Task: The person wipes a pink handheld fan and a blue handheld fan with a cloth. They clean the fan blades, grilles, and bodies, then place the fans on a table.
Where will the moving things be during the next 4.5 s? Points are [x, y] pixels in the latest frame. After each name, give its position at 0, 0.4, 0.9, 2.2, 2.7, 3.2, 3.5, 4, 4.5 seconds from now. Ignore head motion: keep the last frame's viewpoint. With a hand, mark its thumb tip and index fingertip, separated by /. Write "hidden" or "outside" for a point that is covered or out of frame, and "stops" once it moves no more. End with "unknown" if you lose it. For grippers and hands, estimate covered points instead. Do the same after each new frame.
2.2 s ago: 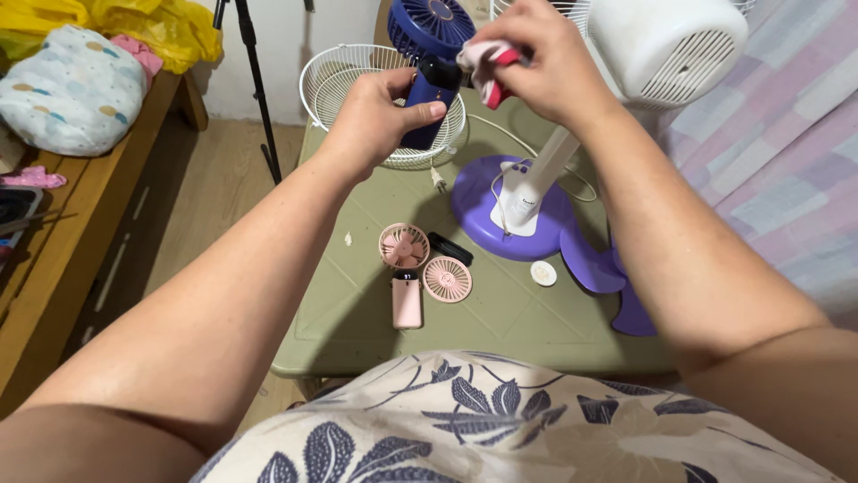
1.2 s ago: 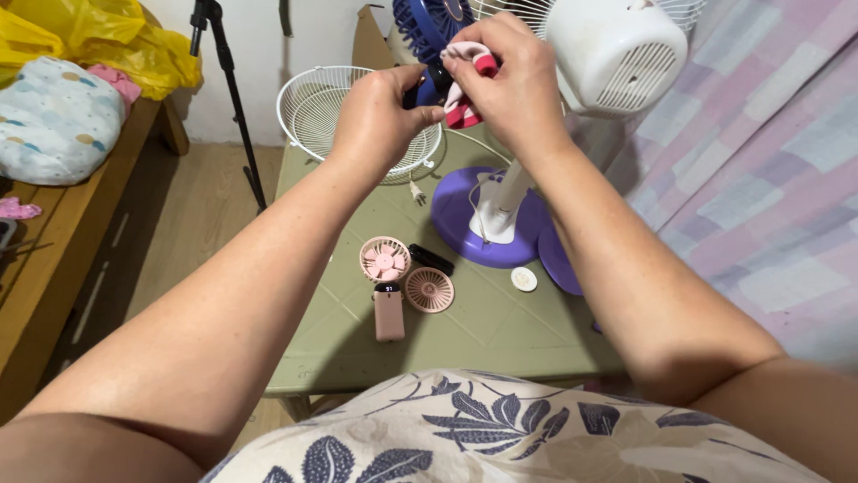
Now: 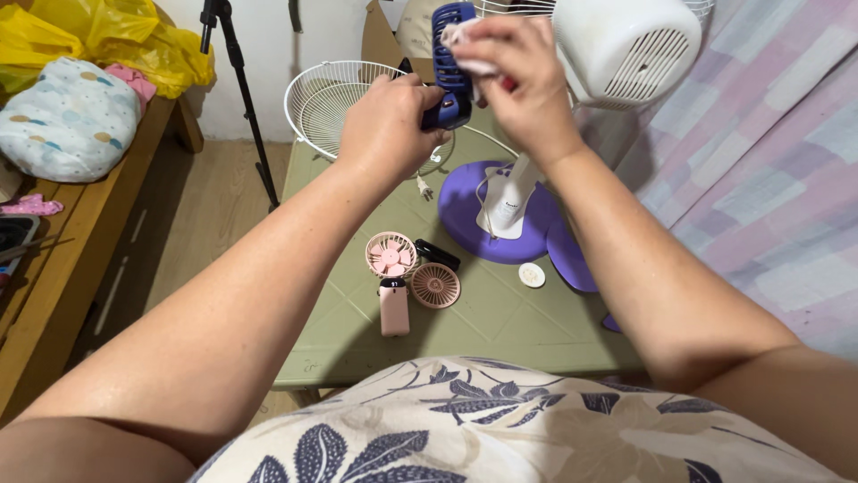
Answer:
blue handheld fan: [452, 91] [461, 99] [442, 87] [460, 91] [412, 60] [409, 78] [410, 75] [412, 108] [422, 122]
round blue fan grille: [464, 27] [484, 49] [461, 42] [479, 37] [414, 27] [417, 43] [419, 52] [422, 66] [439, 78]
pink cloth with red trim: [472, 56] [512, 73] [471, 126] [479, 129] [447, 122] [421, 117] [445, 60] [452, 226] [455, 246]
left hand: [443, 142]/[441, 100] [445, 146]/[450, 97] [428, 127]/[432, 86] [457, 120]/[463, 107] [406, 64]/[411, 78] [377, 70]/[406, 87] [384, 53]/[415, 77] [411, 136]/[403, 121] [420, 161]/[405, 122]
right hand: [484, 70]/[470, 45] [506, 13]/[496, 18] [476, 77]/[478, 100] [484, 39]/[446, 51] [438, 57]/[427, 79] [415, 142]/[399, 114] [442, 75]/[434, 47] [440, 187]/[441, 190] [427, 78]/[451, 38]

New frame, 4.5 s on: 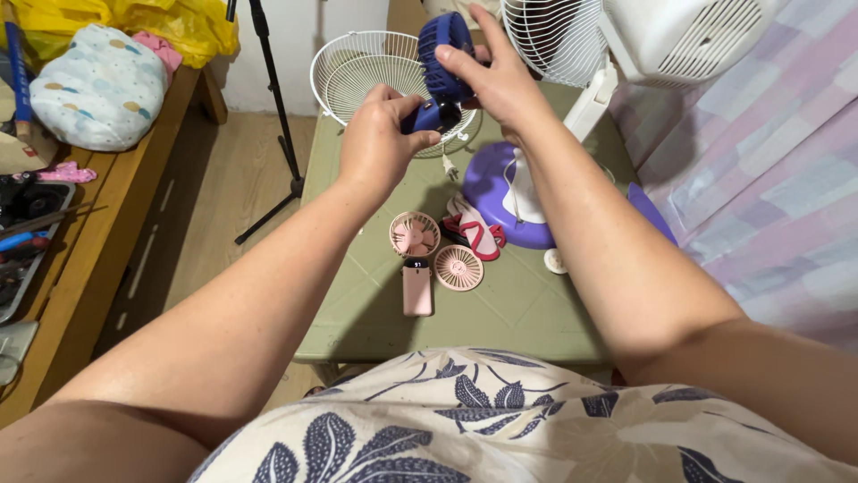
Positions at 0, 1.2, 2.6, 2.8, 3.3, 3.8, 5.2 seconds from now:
blue handheld fan: [441, 99] [442, 103] [432, 104] [435, 108] [433, 115] [445, 100] [397, 159]
round blue fan grille: [460, 51] [461, 7] [447, 52] [447, 17] [451, 21] outside [484, 69]
left hand: [437, 142]/[423, 99] outside [410, 2]/[435, 15] outside/[436, 2] outside/[459, 24] outside [362, 94]/[395, 114]
right hand: [447, 51]/[475, 7] [455, 25]/outside [443, 23]/outside [434, 26]/outside [435, 29]/outside [454, 2]/outside [535, 25]/[459, 53]

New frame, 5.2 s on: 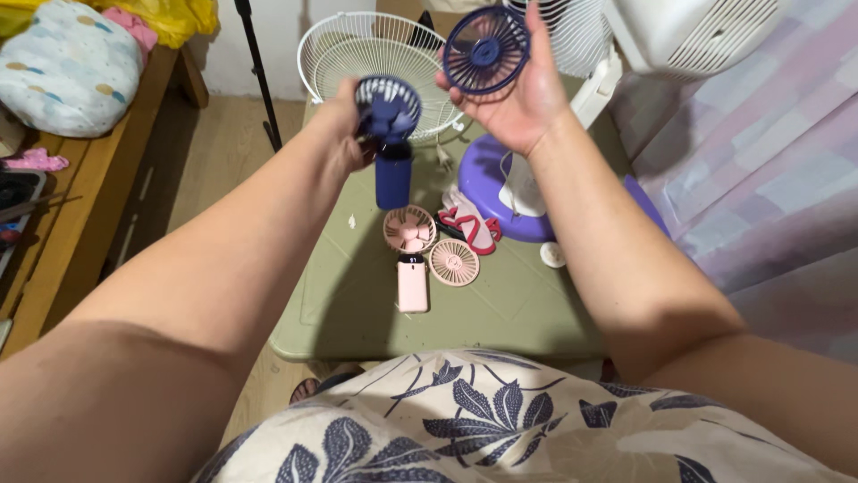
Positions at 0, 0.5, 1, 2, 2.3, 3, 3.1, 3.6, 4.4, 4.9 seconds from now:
blue handheld fan: [390, 145] [366, 175] [380, 212] stops
round blue fan grille: [485, 51] [449, 98] [445, 122] [408, 119] [423, 74] outside outside outside outside outside
pink cloth with red trim: hidden hidden hidden [477, 192] [524, 105] [501, 34] [502, 0] [498, 28] [525, 92] [583, 106]
left hand: [353, 74]/[388, 97] [335, 128]/[352, 147] [379, 124]/[373, 128] [380, 89]/[392, 102] [390, 39]/[410, 52] outside outside outside outside outside
right hand: [541, 5]/[459, 33] [491, 65]/[436, 83] [472, 95]/[438, 109] [505, 147]/[493, 154] [570, 52]/[532, 54] [489, 14]/outside outside [499, 23]/outside [523, 29]/outside [571, 23]/outside

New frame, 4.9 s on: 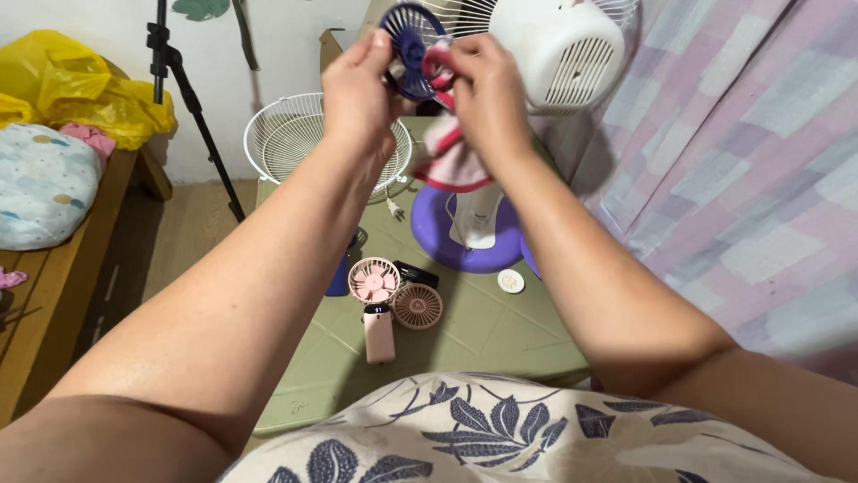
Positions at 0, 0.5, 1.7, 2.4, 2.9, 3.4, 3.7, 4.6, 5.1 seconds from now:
round blue fan grille: [413, 51] [399, 35] [360, 41] [360, 35] [361, 30] [359, 52] [358, 40] [383, 72] [382, 54]
pink cloth with red trim: [450, 134] [416, 134] [378, 68] [364, 76] [360, 76] [398, 119] [370, 83] [410, 121] [402, 141]
left hand: [381, 34]/[400, 29] [359, 17]/[381, 9] [337, 1]/[384, 29] outside/[373, 18] outside/[365, 17] outside/[372, 10] outside/[359, 21] [397, 78]/[392, 81] [371, 34]/[353, 21]
right hand: [454, 77]/[432, 51] [436, 70]/[421, 43] [390, 64]/[382, 12] [376, 74]/[361, 16] [382, 95]/[358, 37] [399, 35]/[390, 12] [408, 91]/[395, 29] [414, 56]/[402, 31] [426, 70]/[418, 72]

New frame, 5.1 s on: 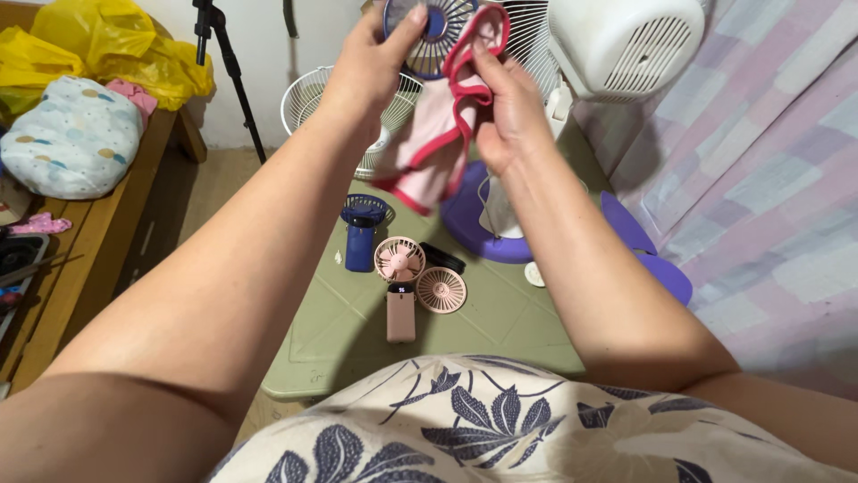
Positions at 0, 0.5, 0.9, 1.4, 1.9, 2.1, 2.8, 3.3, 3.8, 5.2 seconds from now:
round blue fan grille: [430, 27] [415, 11] [426, 33] [430, 48] [413, 17] [425, 65] [408, 25] [378, 69] [415, 127] [382, 104]
pink cloth with red trim: [442, 121] [432, 116] [450, 42] [457, 40] [432, 117] [455, 83] [426, 121] [452, 111] [477, 140] [481, 154]
left hand: [422, 5]/outside outside outside/[438, 9] outside outside/[431, 7] outside/[445, 8] outside/[432, 21] [368, 38]/[357, 20] [455, 103]/[452, 95] [411, 66]/[393, 61]
right hand: [475, 47]/[465, 48] [459, 86]/[424, 53] [469, 62]/[455, 25] [464, 34]/[443, 6] [426, 60]/[417, 36] [445, 28]/[445, 3] [417, 61]/[417, 53] [489, 38]/[476, 42] [481, 53]/[477, 62] [485, 80]/[474, 89]

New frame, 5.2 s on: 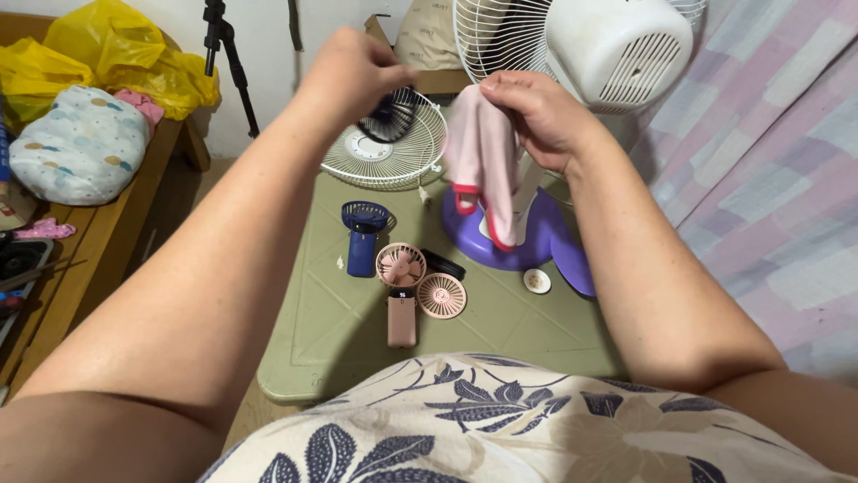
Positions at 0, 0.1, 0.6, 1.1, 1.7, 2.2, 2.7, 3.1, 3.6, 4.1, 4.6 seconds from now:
round blue fan grille: [387, 110] [408, 115] [431, 123] [446, 97] [452, 103] [447, 93] [440, 82] [435, 94] [428, 84] [420, 55] [427, 47]
pink cloth with red trim: [484, 158] [474, 162] [479, 146] [505, 142] [497, 141] [488, 146] [474, 130] [474, 142] [484, 121] [474, 97] [488, 93]
left hand: [417, 73]/[399, 69] [440, 83]/[415, 83] [461, 84]/[462, 71] [414, 48]/[464, 72] [431, 55]/[473, 73] [426, 55]/[448, 56] [416, 51]/[455, 57] [406, 63]/[452, 69] [400, 46]/[441, 51] [387, 8]/[431, 15] [383, 3]/[433, 4]
right hand: [488, 87]/[477, 96] [484, 90]/[472, 96] [494, 85]/[491, 84] [490, 66]/[485, 70] [472, 69]/[476, 78] [466, 65]/[470, 72] [461, 54]/[462, 62] [457, 68]/[466, 79] [448, 56]/[457, 71] [434, 22]/[441, 37] [459, 7]/[460, 28]

